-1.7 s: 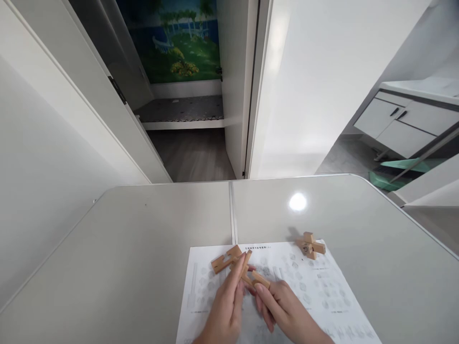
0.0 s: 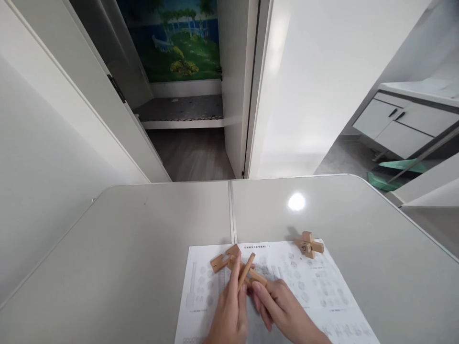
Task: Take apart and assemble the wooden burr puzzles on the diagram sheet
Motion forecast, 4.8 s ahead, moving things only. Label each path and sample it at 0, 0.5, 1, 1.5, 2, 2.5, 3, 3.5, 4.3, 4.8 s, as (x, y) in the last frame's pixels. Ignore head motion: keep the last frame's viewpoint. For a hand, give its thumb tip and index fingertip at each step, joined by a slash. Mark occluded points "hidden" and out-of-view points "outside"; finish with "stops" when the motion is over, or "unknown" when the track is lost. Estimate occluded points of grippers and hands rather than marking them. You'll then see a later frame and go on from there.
slotted brown wooden puzzle slat: (246, 270) (242, 290) (237, 280) (236, 281) (238, 285) (238, 286) (242, 290) (240, 292) (208, 264) (210, 265)
slotted brown wooden puzzle slat: (251, 276) (247, 289) (246, 288) (245, 289) (246, 293) (247, 293) (247, 295) (246, 296) (215, 263) (221, 272)
slotted brown wooden puzzle slat: (224, 258) (224, 258) (224, 258) (224, 258) (224, 258) (224, 258) (224, 258) (224, 258) (224, 258) (236, 260)
left hand: (243, 286)/(238, 253) (223, 262)/(248, 263) (223, 265)/(239, 258) (230, 265)/(248, 267) (233, 278)/(247, 280) (239, 279)/(249, 293) (242, 277)/(256, 294) (236, 275)/(255, 290) (209, 255)/(215, 262) (210, 250)/(222, 258)
right hand: (253, 281)/(263, 318) (254, 293)/(259, 335) (253, 293)/(272, 333) (254, 294)/outside (255, 299)/outside (255, 298)/outside (254, 300)/outside (254, 302)/(258, 342) (236, 265)/(228, 255) (238, 259)/(245, 265)

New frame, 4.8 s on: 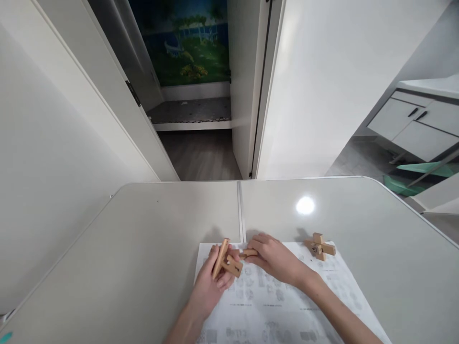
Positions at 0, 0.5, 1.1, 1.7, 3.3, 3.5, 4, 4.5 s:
slotted brown wooden puzzle slat: (220, 258) (229, 266) (228, 260) (224, 260) (224, 256) (225, 256) (227, 270) (226, 258)
slotted brown wooden puzzle slat: (231, 265) (237, 283) (233, 291) (230, 289) (236, 281) stops
slotted brown wooden puzzle slat: (246, 253) (237, 245) (226, 268) (222, 273) (229, 267) (229, 267) (231, 265) (225, 270)
left hand: (220, 244)/(232, 252) (225, 250)/(239, 266) (226, 252)/(230, 271) (220, 253)/(228, 265) (231, 262)/(234, 247) (234, 259)/(238, 251) (251, 284)/(231, 241) (248, 287)/(242, 256)
right hand: (247, 255)/(254, 260) (248, 237)/(243, 246) (237, 255)/(235, 262) (233, 259)/(237, 264) (239, 250)/(241, 259) (239, 252)/(242, 260) (241, 250)/(243, 258) (236, 257)/(240, 261)

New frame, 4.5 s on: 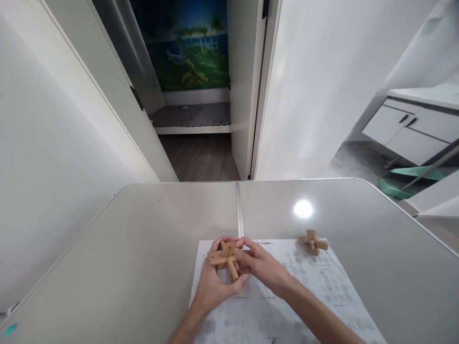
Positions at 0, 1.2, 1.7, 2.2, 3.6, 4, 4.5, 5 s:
slotted brown wooden puzzle slat: (224, 250) (204, 270) (194, 263) (213, 270) (306, 269) (309, 279) (306, 284) (300, 275)
slotted brown wooden puzzle slat: (232, 269) (204, 279) (197, 271) (213, 283) (321, 278) (324, 292) (324, 302) (323, 290)
slotted brown wooden puzzle slat: (223, 256) (198, 278) (189, 268) (206, 278) (309, 271) (316, 283) (316, 291) (313, 281)
left hand: (245, 278)/(239, 249) (217, 288)/(201, 256) (209, 274)/(189, 252) (229, 289)/(206, 254) (229, 246)/(232, 248) stops
right hand: (234, 248)/(238, 253) (318, 266)/(317, 259) unknown

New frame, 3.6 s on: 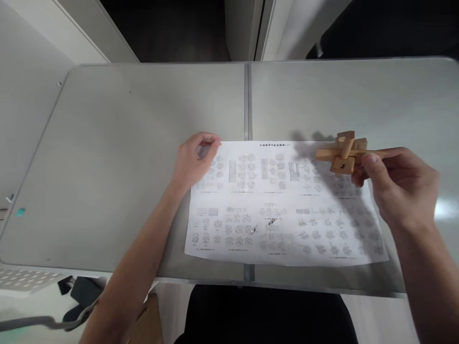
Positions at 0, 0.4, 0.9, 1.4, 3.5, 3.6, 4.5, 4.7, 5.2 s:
slotted brown wooden puzzle slat: (346, 146) (342, 160) (332, 167) (326, 157) stops
slotted brown wooden puzzle slat: (342, 164) (338, 179) (330, 187) (326, 167) stops
slotted brown wooden puzzle slat: (337, 154) (340, 168) (334, 176) (335, 161) stops
notched pale wooden puzzle block: (346, 137) (346, 137) (346, 137) (346, 137) hidden (334, 155) (269, 179) (265, 179) (262, 174)
notched pale wooden puzzle block: hidden hidden hidden hidden hidden (326, 163) (264, 177) (260, 176) (260, 170)
notched pale wooden puzzle block: (358, 145) (358, 145) (358, 145) (358, 145) hidden (349, 153) (276, 172) (272, 173) (270, 172)
left hand: (216, 144)/(220, 146) (216, 144)/(220, 146) (216, 145)/(220, 146) (216, 145)/(220, 147) (218, 143)/(224, 148) (221, 146)/(226, 149) (266, 184)/(260, 181) (263, 182)/(257, 182) (272, 198)/(268, 165)
right hand: (359, 159)/(364, 163) (350, 174)/(354, 174) (345, 185)/(348, 182) (373, 166)/(376, 154) unknown

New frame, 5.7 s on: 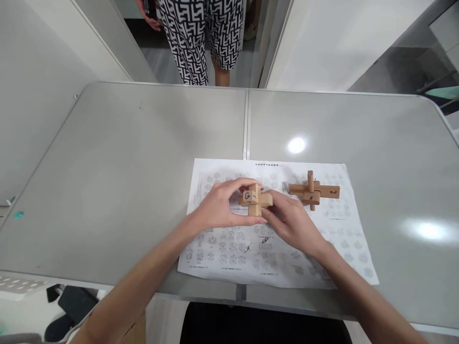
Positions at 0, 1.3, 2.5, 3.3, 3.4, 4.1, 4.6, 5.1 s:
notched pale wooden puzzle block: (255, 202) (255, 204) (256, 214) (254, 202) (255, 203) (256, 218) (252, 193) (251, 196)
notched pale wooden puzzle block: (250, 197) (250, 197) (255, 206) (250, 195) (251, 196) (254, 204) (250, 185) (249, 187)
notched pale wooden puzzle block: (263, 199) (263, 201) (266, 214) (263, 200) (264, 201) (267, 215) (260, 195) (258, 195)
left hand: (265, 224)/(262, 190) (266, 226)/(262, 194) (266, 241)/(274, 205) (269, 224)/(265, 191) (269, 226)/(266, 192) (268, 249)/(278, 204) (258, 212)/(259, 171) (261, 218)/(257, 182)
right hand: (263, 208)/(265, 215) (262, 210)/(267, 219) (261, 225)/(265, 237) (265, 206)/(266, 226) (268, 205)/(267, 227) (271, 202)/(271, 236) (269, 190)/(265, 215) (269, 191)/(264, 215)

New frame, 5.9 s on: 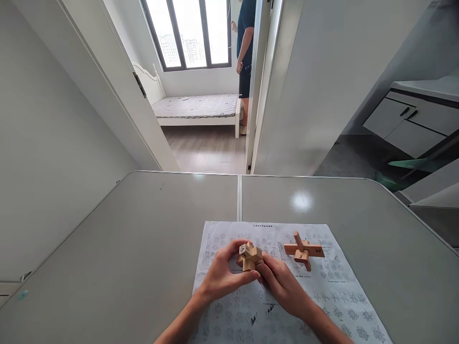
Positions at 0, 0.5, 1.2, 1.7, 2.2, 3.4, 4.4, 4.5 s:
notched pale wooden puzzle block: (247, 258) (242, 255) (207, 230) (217, 234) stops
notched pale wooden puzzle block: (245, 250) (250, 247) (250, 247) (245, 256) (244, 256) (201, 220) (203, 227) (203, 227)
notched pale wooden puzzle block: (254, 255) (256, 251) (256, 250) (252, 258) (255, 258) (255, 249) (228, 229) (228, 229)
left hand: (259, 274)/(254, 249) (256, 267)/(245, 247) (239, 250)/(237, 248) (249, 263)/(239, 276) (252, 264)/(242, 287) (203, 227)/(195, 244) (213, 227)/(202, 249) (216, 229)/(206, 251)
right hand: (258, 262)/(259, 278) (264, 255)/(266, 274) (261, 256)/(265, 276) (257, 264)/(260, 278) (256, 266)/(257, 266) (260, 255)/(267, 258) (305, 261)/(311, 244) (304, 260)/(313, 246)

